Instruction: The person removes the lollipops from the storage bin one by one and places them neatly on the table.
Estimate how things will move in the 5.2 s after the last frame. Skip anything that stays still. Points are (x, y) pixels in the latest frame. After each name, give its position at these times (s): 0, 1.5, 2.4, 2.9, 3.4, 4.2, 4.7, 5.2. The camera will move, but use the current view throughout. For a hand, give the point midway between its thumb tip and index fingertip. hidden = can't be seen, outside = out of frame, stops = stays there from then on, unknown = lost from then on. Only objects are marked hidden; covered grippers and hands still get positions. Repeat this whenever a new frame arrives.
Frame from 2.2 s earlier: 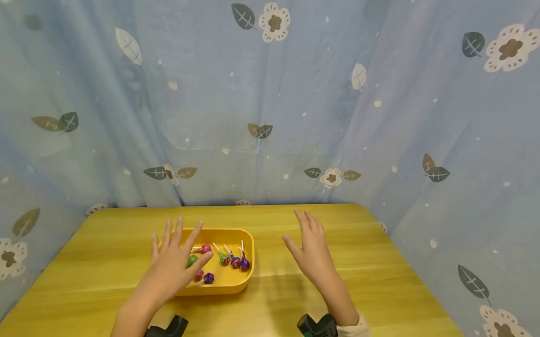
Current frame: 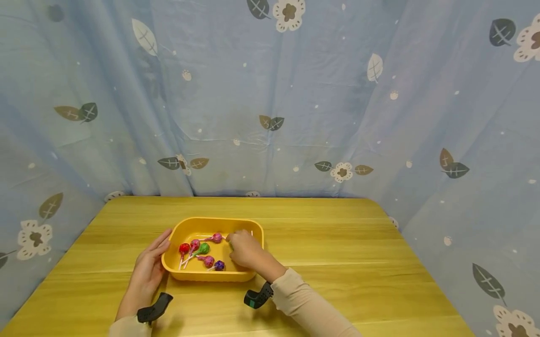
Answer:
green and red lollipop: hidden (266, 226) (286, 227) (284, 234) stops
right hand: (226, 249) (258, 228) (281, 227) (279, 235) stops

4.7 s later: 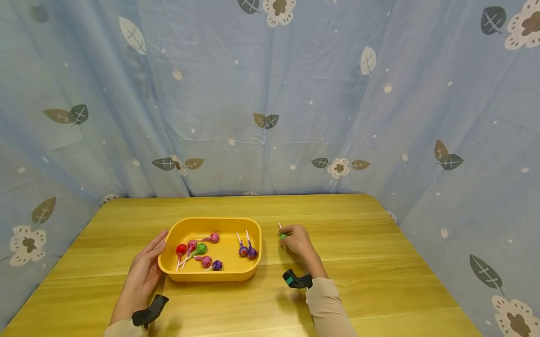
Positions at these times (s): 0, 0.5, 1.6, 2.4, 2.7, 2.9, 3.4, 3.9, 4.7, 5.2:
purple lollipop: (217, 266) (217, 266) (217, 266) (217, 266) (217, 266) (216, 265) (214, 265) (218, 259) (226, 247) (232, 244)
right hand: (277, 236) (277, 234) (233, 240) (213, 258) (211, 261) (211, 263) (212, 265) (214, 259) (222, 250) (229, 246)

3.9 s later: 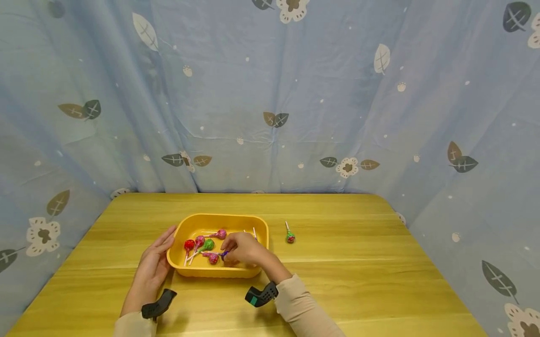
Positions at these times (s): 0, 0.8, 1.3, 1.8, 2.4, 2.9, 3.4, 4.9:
purple lollipop: (225, 256) (233, 244) (240, 242) (249, 235) (257, 228) (272, 221) (285, 219) (300, 232)
right hand: (221, 256) (229, 247) (237, 243) (246, 235) (255, 228) (270, 220) (282, 216) (298, 230)

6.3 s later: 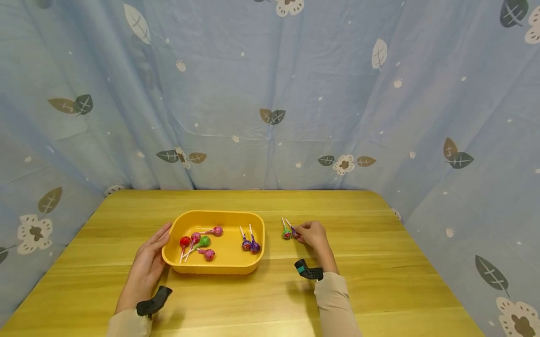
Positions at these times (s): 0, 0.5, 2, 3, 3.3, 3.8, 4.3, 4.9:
pink lollipop: (208, 254) (208, 254) (208, 254) (208, 254) (208, 254) (209, 256) (210, 255) (221, 251)
right hand: (293, 228) (295, 226) (250, 219) (206, 242) (202, 246) (201, 253) (203, 255) (216, 251)

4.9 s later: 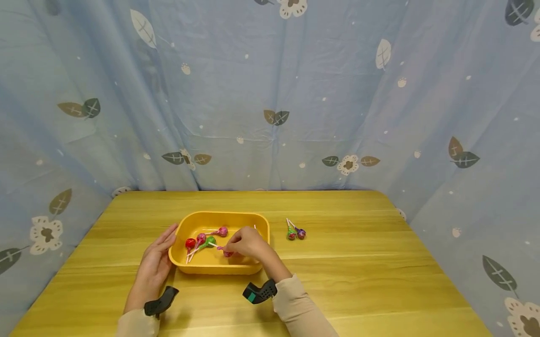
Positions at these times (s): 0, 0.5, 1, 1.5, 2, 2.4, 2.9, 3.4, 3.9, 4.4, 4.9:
pink lollipop: (226, 251) (241, 242) (261, 229) (277, 222) (293, 218) (301, 219) (305, 225) (308, 229) stops
right hand: (222, 251) (238, 241) (259, 227) (276, 220) (293, 217) (301, 217) (305, 223) (308, 227) stops

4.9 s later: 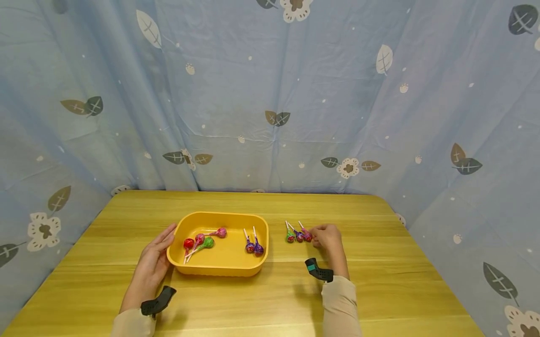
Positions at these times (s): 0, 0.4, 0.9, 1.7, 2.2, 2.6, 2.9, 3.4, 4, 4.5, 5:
right hand: (308, 231) (307, 225) (291, 220) (244, 220) (217, 221) (207, 227) (204, 232) (200, 238) (199, 246) (201, 250) (210, 248)

